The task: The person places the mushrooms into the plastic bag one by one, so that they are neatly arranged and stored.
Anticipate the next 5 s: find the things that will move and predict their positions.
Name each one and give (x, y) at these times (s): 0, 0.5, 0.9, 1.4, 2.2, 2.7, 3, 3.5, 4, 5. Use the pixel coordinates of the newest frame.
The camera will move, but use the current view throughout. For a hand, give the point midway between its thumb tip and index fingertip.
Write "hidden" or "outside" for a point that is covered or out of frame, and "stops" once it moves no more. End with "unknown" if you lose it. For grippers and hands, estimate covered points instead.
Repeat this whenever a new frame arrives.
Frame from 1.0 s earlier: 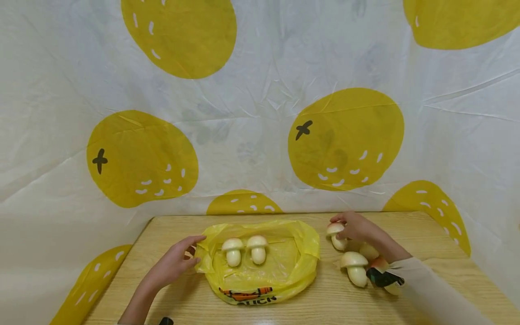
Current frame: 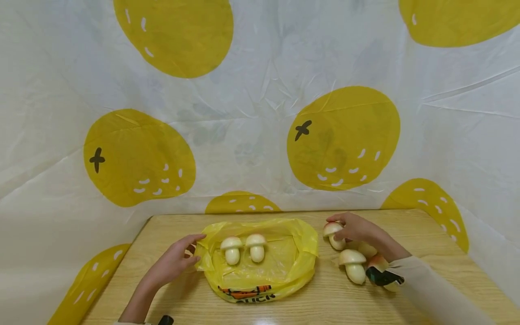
cream toy mushroom with pink-tipped cap: (335, 236) (335, 236) (335, 235) (332, 228) (325, 219) (321, 213) (315, 211) (301, 215) (288, 221) (280, 235)
right hand: (336, 231) (336, 232) (336, 231) (333, 224) (327, 213) (324, 207) (317, 206) (303, 211) (289, 217) (281, 231)

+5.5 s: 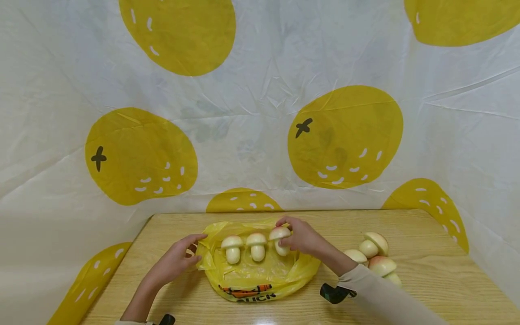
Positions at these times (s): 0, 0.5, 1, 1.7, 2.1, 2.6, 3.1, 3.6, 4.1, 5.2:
right hand: (282, 237) (283, 240) (283, 241) (285, 239) (286, 238) (290, 238) (299, 232) (312, 228) (327, 228) (361, 233)

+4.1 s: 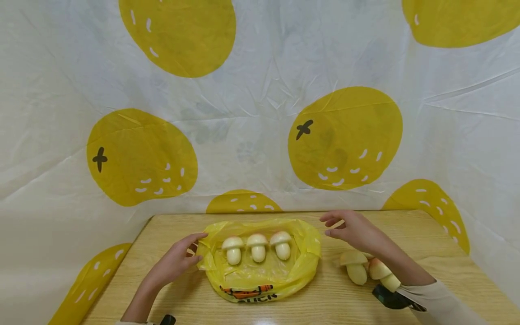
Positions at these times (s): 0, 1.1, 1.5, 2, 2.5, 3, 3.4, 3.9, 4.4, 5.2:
cream toy mushroom with pink-tipped cap: (374, 245) (374, 245) (374, 245) (374, 245) (370, 243) (366, 241) stops
right hand: (327, 228) (361, 234) (369, 234) (379, 236) (376, 237) (372, 235) (366, 234) stops

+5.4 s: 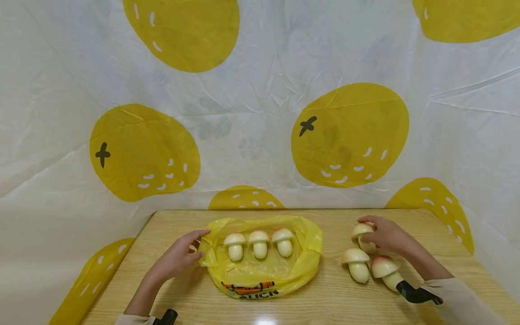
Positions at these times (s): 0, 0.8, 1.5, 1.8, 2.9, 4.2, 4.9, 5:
cream toy mushroom with pink-tipped cap: (365, 237) (353, 224) (338, 216) (327, 214) (291, 223) (263, 234) (252, 241) (250, 243)
right hand: (367, 230) (353, 218) (338, 211) (328, 210) (292, 220) (265, 231) (253, 237) (251, 239)

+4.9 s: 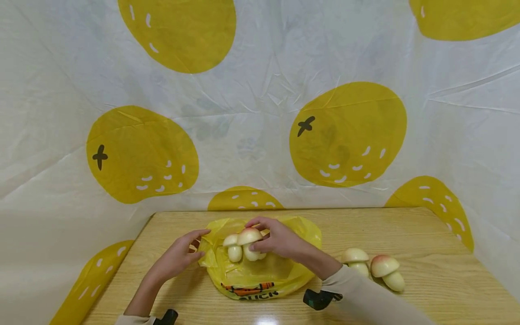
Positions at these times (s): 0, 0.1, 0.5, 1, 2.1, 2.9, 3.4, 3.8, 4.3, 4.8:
cream toy mushroom with pink-tipped cap: (250, 243) (249, 245) (242, 250) (237, 260) (230, 271) stops
right hand: (251, 239) (249, 241) (243, 247) (237, 259) (237, 272) (251, 265) (270, 258) (289, 249) (311, 244) (333, 246)

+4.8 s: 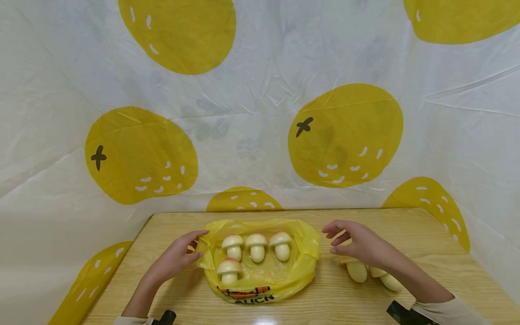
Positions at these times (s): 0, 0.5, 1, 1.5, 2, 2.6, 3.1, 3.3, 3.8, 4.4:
cream toy mushroom with pale cap: (355, 268) (355, 268) (352, 265) (344, 260) (339, 263) (337, 264) (338, 263) (337, 259) (334, 242) (321, 230)
right hand: (331, 245) (349, 249) (351, 255) (346, 255) (342, 258) (337, 259) (338, 257) (337, 255) (334, 235) (324, 222)

